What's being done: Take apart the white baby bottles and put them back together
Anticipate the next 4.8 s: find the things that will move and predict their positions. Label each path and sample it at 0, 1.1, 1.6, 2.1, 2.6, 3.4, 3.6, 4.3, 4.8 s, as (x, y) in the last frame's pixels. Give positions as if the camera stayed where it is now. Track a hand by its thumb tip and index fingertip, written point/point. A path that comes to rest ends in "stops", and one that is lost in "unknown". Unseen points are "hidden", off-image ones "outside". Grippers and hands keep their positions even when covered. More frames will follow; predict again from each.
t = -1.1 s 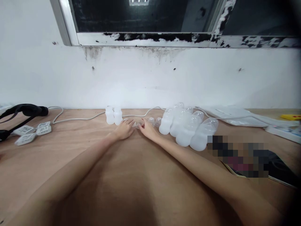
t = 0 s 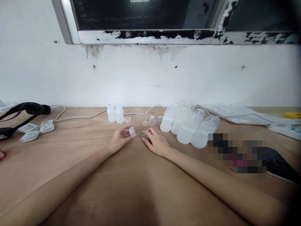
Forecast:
white screw collar ring: (132, 132) (136, 135) (133, 135) (136, 136) (135, 137) (139, 138) (141, 140) (138, 139) (138, 140)
clear silicone nipple: (144, 136) (139, 135) (137, 135) (137, 135) (136, 137) (138, 140) (140, 142) (138, 140) (137, 140)
left hand: (135, 138)/(133, 127) (137, 141)/(136, 132) (136, 140)/(134, 132) (137, 142)/(136, 132) (139, 143)/(138, 133) (137, 138)/(136, 136) (137, 141)/(137, 139) (136, 138)/(134, 137) (136, 139)/(133, 138)
right hand: (144, 139)/(143, 134) (145, 135)/(140, 134) (140, 139)/(139, 136) (143, 136)/(135, 132) (139, 138)/(136, 135) (138, 139)/(134, 137) (141, 140)/(138, 141) (139, 138)/(134, 136) (138, 140)/(134, 138)

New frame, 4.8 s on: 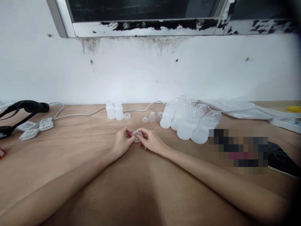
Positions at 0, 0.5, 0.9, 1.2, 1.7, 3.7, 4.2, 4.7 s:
white baby bottle body: (119, 111) (119, 111) (121, 118) (125, 127) (133, 129) (127, 125) (122, 122) (121, 121)
white screw collar ring: (137, 136) (140, 134) (142, 130) (142, 130) (145, 122) (137, 121) (130, 116) (128, 115)
clear silicone nipple: (137, 137) (140, 134) (142, 130) (142, 129) (148, 121) (142, 120) (133, 113) (131, 111)
left hand: (136, 136)/(133, 135) (130, 121)/(126, 114) (124, 119)/(122, 108) (128, 130)/(122, 116) (134, 136)/(134, 126) (128, 129)/(128, 118) (125, 126)/(121, 117) (124, 124)/(120, 117)
right hand: (138, 136)/(134, 134) (139, 134)/(136, 128) (144, 126)/(141, 125) (145, 126)/(141, 125) (146, 126)/(145, 120) (140, 131)/(145, 133) unknown

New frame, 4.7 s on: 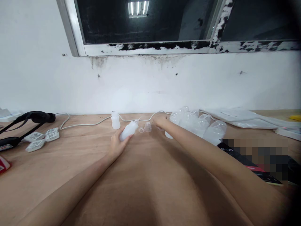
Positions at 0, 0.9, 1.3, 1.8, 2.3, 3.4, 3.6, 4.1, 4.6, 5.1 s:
white baby bottle body: (128, 131) (134, 139) (139, 142) (139, 149) (177, 137) stops
white screw collar ring: (135, 126) (143, 134) (149, 138) (151, 139) (178, 126) hidden hidden hidden hidden hidden
white screw collar ring: (134, 126) (134, 126) (134, 126) (134, 126) (134, 126) (134, 126) (134, 126) (133, 126) (134, 141) (139, 141)
clear silicone nipple: (137, 122) (147, 131) (153, 137) (156, 136) hidden hidden hidden hidden hidden hidden
clear silicone nipple: (141, 129) (141, 129) (141, 129) (141, 129) (141, 129) (141, 129) (141, 129) (142, 129) (140, 131) (150, 139)
clear dome bottle cap: hidden (157, 133) (157, 136) (158, 136) (178, 122) hidden hidden hidden hidden hidden
left hand: (131, 135)/(126, 128) (136, 142)/(134, 134) (140, 147)/(139, 136) (142, 141)/(149, 145) (140, 144)/(136, 137) (141, 157)/(142, 143) (141, 156)/(142, 143) (135, 133)/(135, 126) (135, 144)/(135, 142) (142, 145)/(139, 136)

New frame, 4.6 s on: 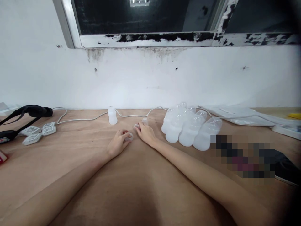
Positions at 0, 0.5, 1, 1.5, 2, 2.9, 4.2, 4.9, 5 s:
white baby bottle body: (112, 116) (112, 116) (112, 116) (112, 116) (112, 116) (112, 116) (113, 116) (130, 131) (129, 132)
white screw collar ring: (129, 136) (134, 136) (136, 138) (141, 142) (142, 141) (139, 141) (143, 135) (144, 134) (144, 133)
clear silicone nipple: (136, 126) (146, 134) (139, 138) (142, 143) (142, 143) (139, 142) (143, 135) (144, 134) (145, 131)
left hand: (130, 139)/(131, 137) (136, 140)/(134, 131) (138, 145)/(138, 136) (141, 147)/(141, 138) (141, 143)/(140, 141) (138, 139)/(137, 140) (119, 118)/(113, 113) (134, 137)/(129, 127) (134, 138)/(130, 127)
right hand: (137, 128)/(138, 126) (147, 136)/(145, 132) (142, 141)/(137, 135) (140, 141)/(137, 135) (143, 140)/(141, 141) (140, 139)/(137, 138) (145, 130)/(140, 130) (146, 131)/(144, 129) (147, 130)/(147, 125)

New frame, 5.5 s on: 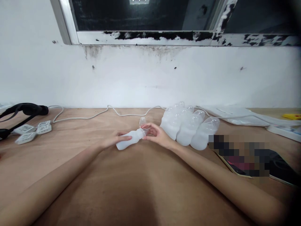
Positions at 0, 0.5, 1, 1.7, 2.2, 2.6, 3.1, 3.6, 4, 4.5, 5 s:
white baby bottle body: (128, 140) (128, 139) (132, 136) (135, 138) (127, 134) (125, 131) (126, 133) (129, 137) (132, 143) (144, 132) (158, 127)
white screw collar ring: (142, 133) (142, 134) (144, 137) (143, 138) (137, 131) (134, 127) (134, 128) (139, 134) (144, 138) (151, 123) (158, 118)
clear silicone nipple: (146, 131) (147, 132) hidden hidden (142, 128) (138, 123) (140, 125) (143, 133) (149, 136) (155, 119) (159, 114)
clear dome bottle cap: (142, 122) (142, 122) (142, 122) (142, 122) (142, 122) (142, 135) (150, 133) (149, 132) (150, 136) (157, 119) (161, 113)
left hand: (133, 137)/(135, 139) (132, 137)/(134, 138) (133, 143)/(135, 130) (129, 141)/(135, 132) (129, 139)/(128, 127) (128, 136)/(125, 127) (128, 137)/(126, 127) (131, 142)/(131, 131) (137, 143)/(138, 141) (144, 135)/(146, 128) (159, 133)/(156, 125)
right hand: (144, 139)/(142, 129) (143, 139)/(141, 131) (143, 127)/(141, 140) (141, 130)/(141, 140) (144, 117)/(143, 116) (142, 138)/(140, 132) (153, 130)/(151, 129) (153, 130)/(151, 129) (149, 139)/(145, 132) (156, 127)/(156, 114) (135, 170)/(132, 169)

